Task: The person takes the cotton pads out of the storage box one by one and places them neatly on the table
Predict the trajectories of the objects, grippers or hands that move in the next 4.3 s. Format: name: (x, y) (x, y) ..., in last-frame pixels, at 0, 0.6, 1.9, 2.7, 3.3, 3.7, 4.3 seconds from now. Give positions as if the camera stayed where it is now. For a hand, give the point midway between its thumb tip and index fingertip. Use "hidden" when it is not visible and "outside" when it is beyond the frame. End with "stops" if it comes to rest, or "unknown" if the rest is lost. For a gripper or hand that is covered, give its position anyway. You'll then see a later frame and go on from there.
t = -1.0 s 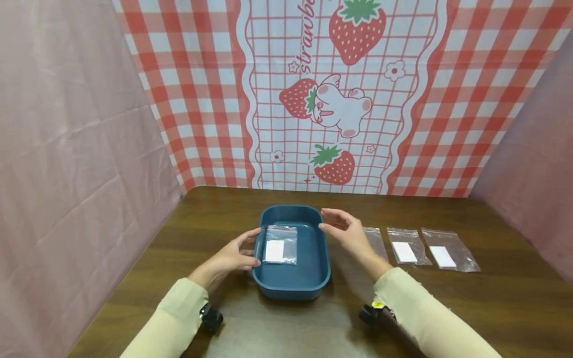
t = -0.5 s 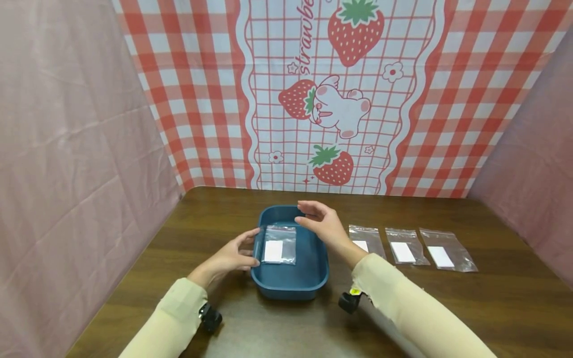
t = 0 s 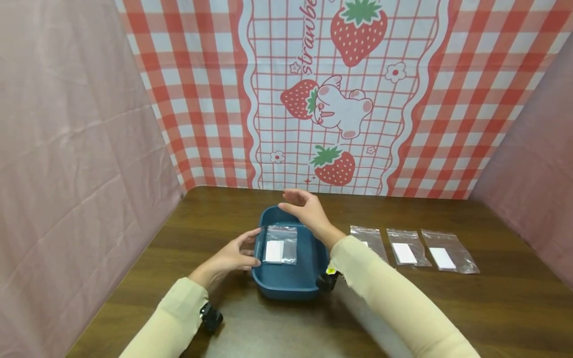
clear zip bag with white cotton pad: (280, 246) (280, 246) (277, 237) (291, 238) (318, 247) (345, 263) (376, 292)
right hand: (287, 198) (275, 227) (280, 237) (295, 236) (322, 249) (348, 265) (376, 293)

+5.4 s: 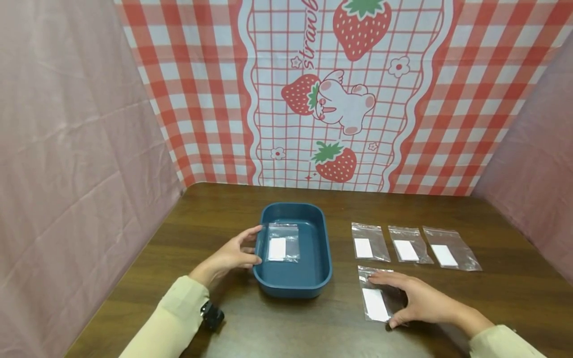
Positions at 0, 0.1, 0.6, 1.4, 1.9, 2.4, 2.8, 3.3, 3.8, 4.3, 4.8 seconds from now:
right hand: (383, 299) (382, 295) (368, 270) (345, 241) (330, 229) (316, 215) (307, 201) (293, 198) (276, 233) (280, 245) (281, 240)

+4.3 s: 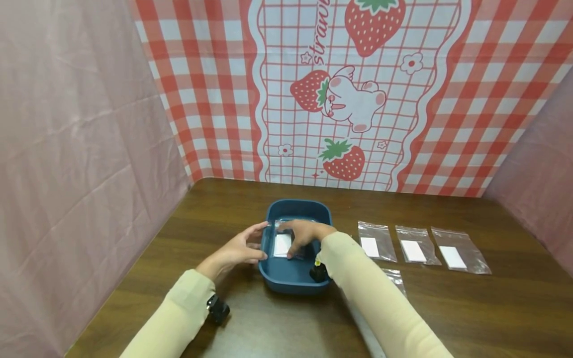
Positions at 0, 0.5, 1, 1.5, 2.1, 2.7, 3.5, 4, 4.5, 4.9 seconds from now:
clear zip bag with white cotton pad: (287, 241) (287, 236) (287, 227) (297, 227) (316, 235) (344, 252) (404, 287) (433, 296) (434, 301) (436, 301)
right hand: (286, 242) (287, 237) (287, 227) (297, 227) (315, 234) (342, 250) (398, 284) (428, 294) (431, 306) (431, 307)

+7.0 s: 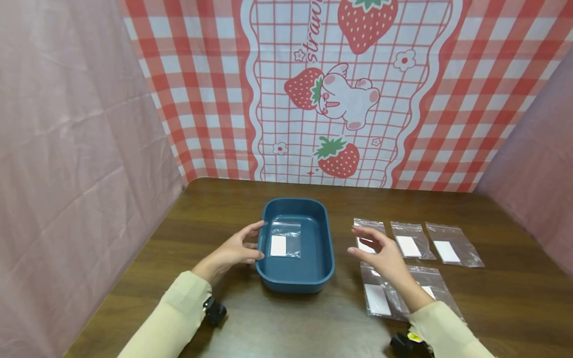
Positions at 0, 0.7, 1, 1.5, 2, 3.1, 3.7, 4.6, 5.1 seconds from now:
clear zip bag with white cotton pad: (285, 240) (285, 240) (285, 240) (285, 240) (285, 240) (284, 239) (282, 231) (294, 231) (316, 236)
right hand: (356, 238) (325, 219) (312, 211) (294, 200) (286, 200) (286, 243) (285, 230) (296, 228) (318, 235)

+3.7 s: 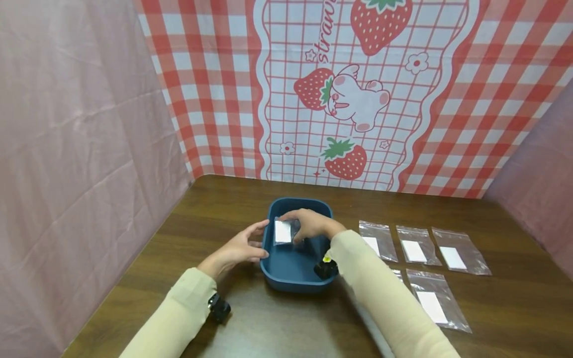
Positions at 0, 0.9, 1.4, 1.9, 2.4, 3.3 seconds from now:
clear zip bag with white cotton pad: (287, 231) (301, 231) (323, 238) (355, 249) (388, 266) (471, 296)
right hand: (290, 230) (302, 229) (324, 236) (356, 248) (390, 264) (471, 294)

